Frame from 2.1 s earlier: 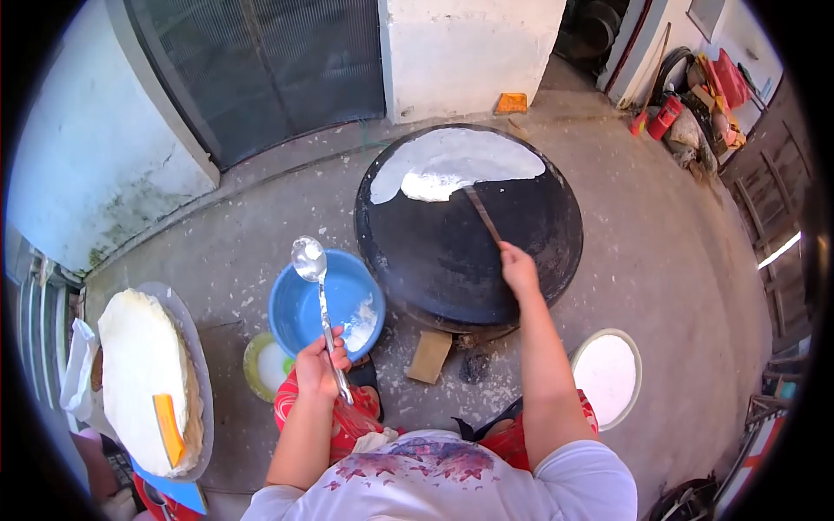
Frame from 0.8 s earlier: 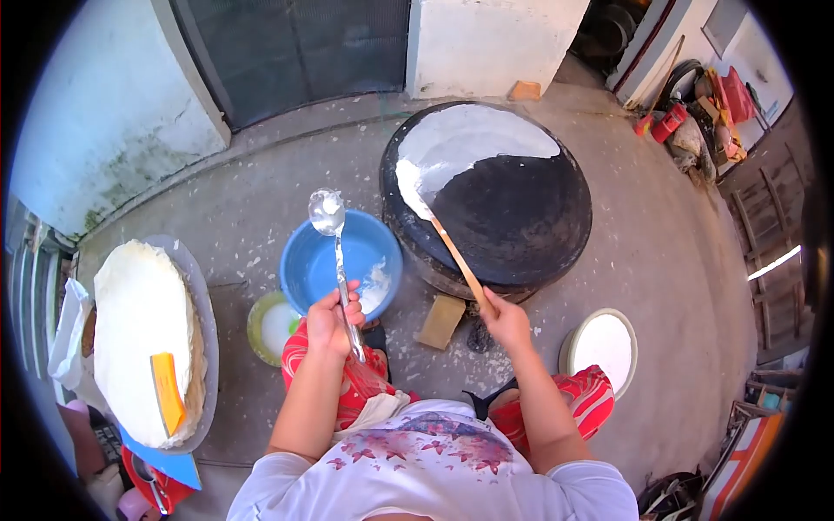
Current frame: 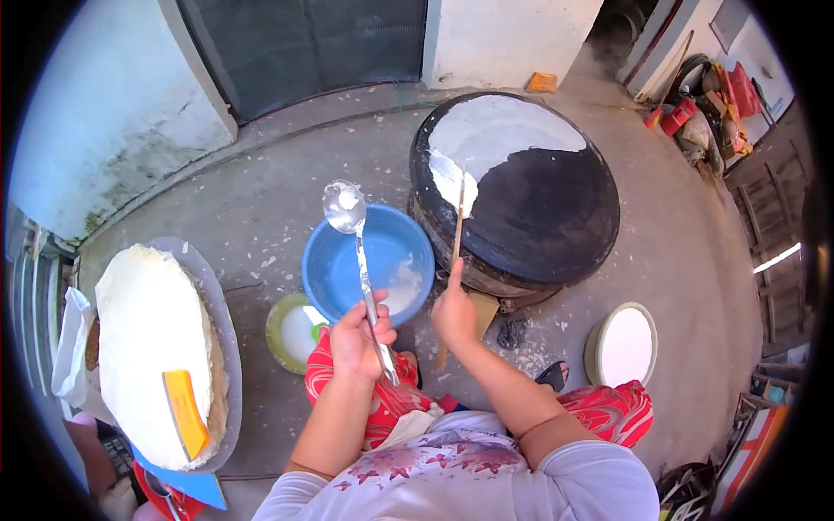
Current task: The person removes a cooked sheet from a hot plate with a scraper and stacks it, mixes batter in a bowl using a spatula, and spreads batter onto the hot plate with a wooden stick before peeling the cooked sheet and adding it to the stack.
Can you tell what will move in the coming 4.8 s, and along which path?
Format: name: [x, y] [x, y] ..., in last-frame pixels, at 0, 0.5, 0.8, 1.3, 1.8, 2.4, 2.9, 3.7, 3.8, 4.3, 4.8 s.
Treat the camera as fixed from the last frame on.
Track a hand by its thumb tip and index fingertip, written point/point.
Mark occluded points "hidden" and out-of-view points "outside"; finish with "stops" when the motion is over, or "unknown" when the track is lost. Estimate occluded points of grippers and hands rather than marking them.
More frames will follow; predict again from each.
long wooden spreading stick: [456, 250] [442, 243] [461, 268] [490, 272] [542, 287] [559, 303] [600, 277] [619, 236] [616, 212] [608, 199] [617, 199]
metal ladle: [365, 276] [366, 279] [369, 280] [384, 284] [400, 281] [412, 276] [427, 269] [437, 259] [437, 257] [443, 253] [447, 248]
left hand: [363, 302]/[382, 293] [361, 301]/[382, 294] [366, 301]/[386, 293] [378, 300]/[398, 294] [395, 297]/[414, 291] [406, 291]/[425, 285] [422, 286]/[438, 280] [433, 275]/[445, 269] [432, 273]/[445, 267] [439, 269]/[450, 262] [443, 265]/[456, 259]
right hand: [440, 291]/[462, 253] [437, 291]/[457, 255] [450, 313]/[468, 276] [480, 324]/[499, 288] [531, 332]/[545, 298] [558, 329]/[560, 308] [601, 312]/[604, 290] [629, 265]/[626, 249] [626, 246]/[622, 229] [626, 223]/[621, 206] [636, 221]/[629, 203]

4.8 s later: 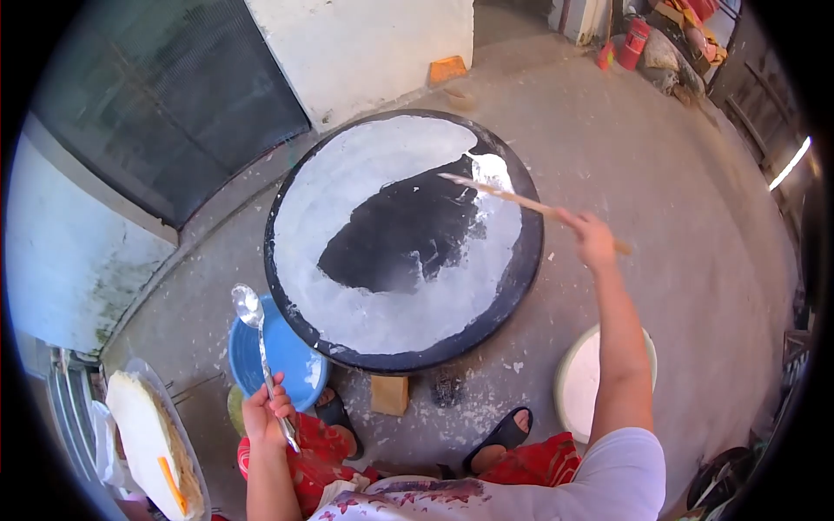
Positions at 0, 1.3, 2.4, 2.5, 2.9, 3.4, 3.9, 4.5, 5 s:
long wooden spreading stick: [534, 206] [521, 235] [396, 263] [385, 276] [364, 332] [381, 327] [461, 287] [482, 286] [516, 279]
metal ladle: [266, 366] [249, 384] [240, 393] [241, 394] [239, 394] [240, 393] [244, 392] stops
left hand: [264, 384]/[278, 375] [249, 402]/[263, 394] [242, 409]/[255, 404] [242, 408]/[255, 404] [241, 409]/[253, 404] [242, 408]/[255, 403] [246, 406]/[259, 400] stops
right hand: [572, 227]/[554, 206] [526, 267]/[525, 255] [421, 290]/[419, 278] [418, 295]/[413, 283] [396, 359]/[377, 338] [418, 360]/[407, 338] [475, 331]/[471, 302] [494, 322]/[502, 300] [518, 306]/[514, 294]

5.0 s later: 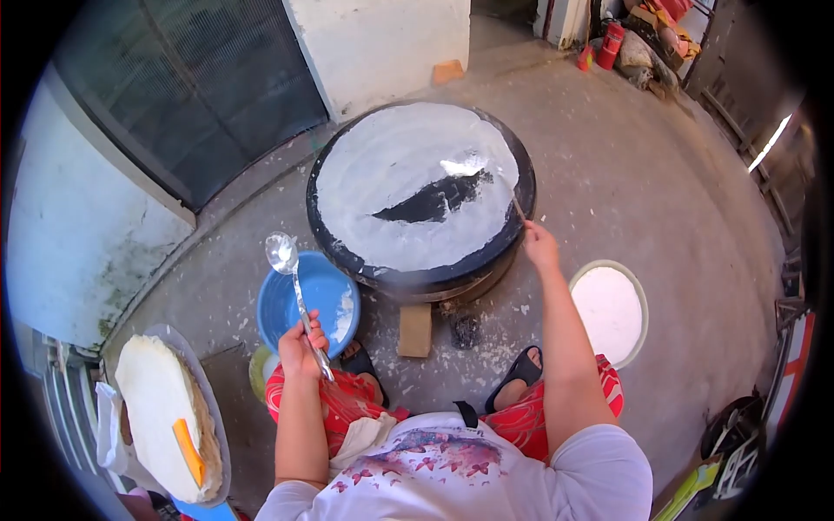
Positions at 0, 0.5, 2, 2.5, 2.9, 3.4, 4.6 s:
long wooden spreading stick: [519, 210] [450, 230] [509, 231] [509, 232] [490, 252] [480, 263] [410, 308]
metal ladle: [301, 305] [300, 307] [305, 306] [306, 305] [309, 304] [307, 310] [282, 320]
left hand: [300, 320]/[314, 312] [300, 321]/[312, 314] [303, 319]/[317, 312] [304, 318]/[318, 311] [307, 317]/[321, 312] [307, 320]/[319, 317] [283, 332]/[295, 326]
right hand: [523, 230]/[518, 223] [473, 253]/[470, 244] [518, 275]/[517, 253] [533, 257]/[529, 246] [515, 277]/[512, 267] [498, 292]/[497, 280] [429, 326]/[410, 353]

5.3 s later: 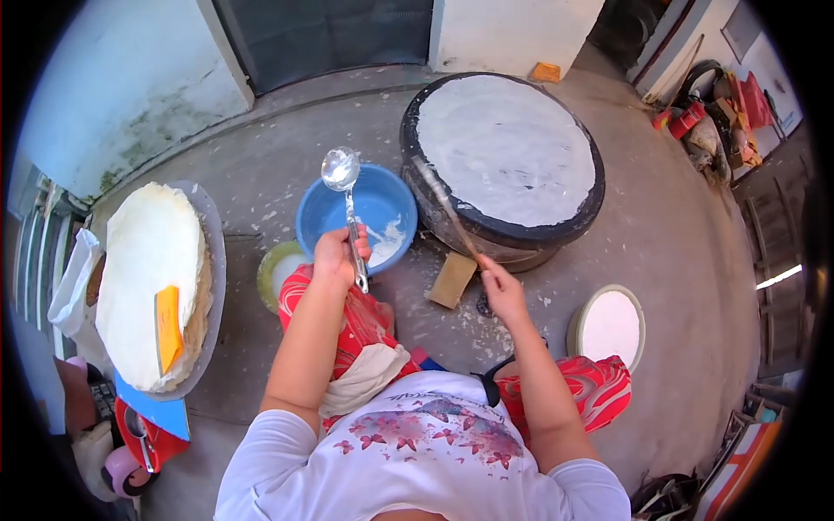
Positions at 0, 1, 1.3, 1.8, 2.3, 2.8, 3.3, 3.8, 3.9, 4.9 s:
long wooden spreading stick: [461, 232] [542, 252] [542, 248] [539, 257] [497, 267] [538, 243] [513, 234] [380, 225] [358, 224] [306, 253]
metal ladle: [351, 218] [359, 217] [363, 216] [363, 215] [366, 208] [316, 223] [349, 253] [356, 244] stops
green plastic brush: hidden hidden hidden hidden hidden [306, 321] [306, 321] [277, 289] [280, 288] [268, 291]
left hand: [346, 227]/[363, 225] [358, 227]/[373, 228] [361, 226]/[376, 227] [362, 226]/[377, 227] [364, 220]/[381, 221] [310, 227]/[324, 233] [341, 261]/[348, 264] [321, 295]/[313, 289] [311, 310]/[299, 303] [292, 315]/[299, 319]
right hand: [489, 272]/[485, 259] [542, 293]/[551, 276] [545, 280]/[547, 265] [544, 294]/[545, 279] [521, 300]/[516, 283] [544, 298]/[547, 279] [520, 297]/[529, 260] [441, 263]/[426, 230] [415, 248]/[400, 223] [327, 247]/[319, 249]

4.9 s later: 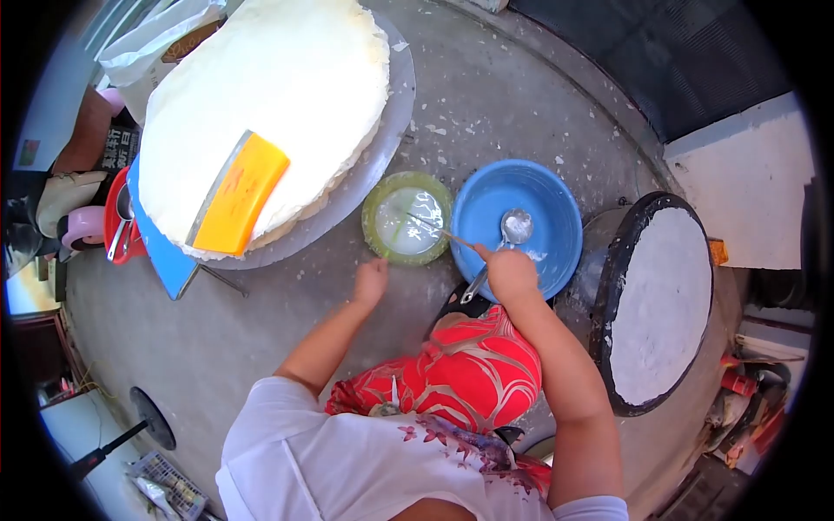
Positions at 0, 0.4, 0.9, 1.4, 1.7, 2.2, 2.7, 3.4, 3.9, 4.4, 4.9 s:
long wooden spreading stick: [467, 244] [489, 240] [473, 239] [466, 246] [473, 244] [475, 264] [570, 308] [589, 409] [588, 394] [602, 398] [601, 379]
green plastic brush: [394, 240] [391, 225] [402, 252] [403, 250] [387, 232] [400, 236] [415, 245] [447, 290] stops
left hand: [385, 260]/[385, 265] [378, 254]/[376, 258] [385, 285]/[384, 291] [391, 275]/[392, 281] [381, 259]/[379, 268] [391, 266]/[389, 274] [403, 270]/[391, 253] [467, 368]/[480, 341] [476, 419]/[492, 391] [479, 416]/[496, 388] unknown
right hand: [494, 263]/[482, 252] [519, 274]/[503, 254] [492, 257]/[480, 244] [497, 267]/[483, 255] [498, 264]/[486, 258] [502, 284]/[497, 270] [574, 371]/[572, 361] [571, 441]/[579, 428] [562, 433]/[574, 423] [590, 426]/[595, 413] [581, 413]/[596, 403]

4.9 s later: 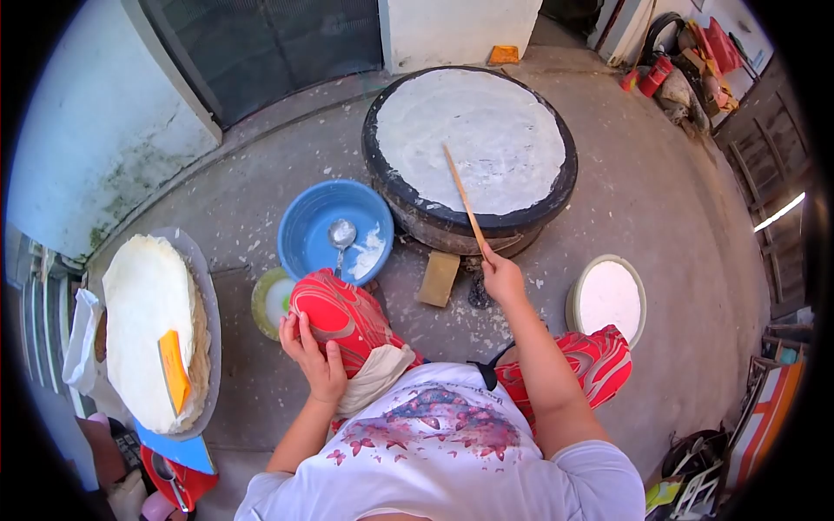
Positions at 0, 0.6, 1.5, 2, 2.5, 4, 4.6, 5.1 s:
long wooden spreading stick: [474, 227] [514, 217] [369, 245] stops
yellow scraper with metal blade: [173, 371] [173, 371] [173, 371] [172, 357] [173, 366] [584, 166] [555, 131] [572, 140]
right hand: [487, 260]/[487, 241] [511, 253]/[514, 232] [381, 287]/[389, 260] [445, 315]/[443, 308] [442, 303]/[437, 301] [591, 164]/[598, 165] [563, 127]/[569, 132] [576, 135]/[585, 139]

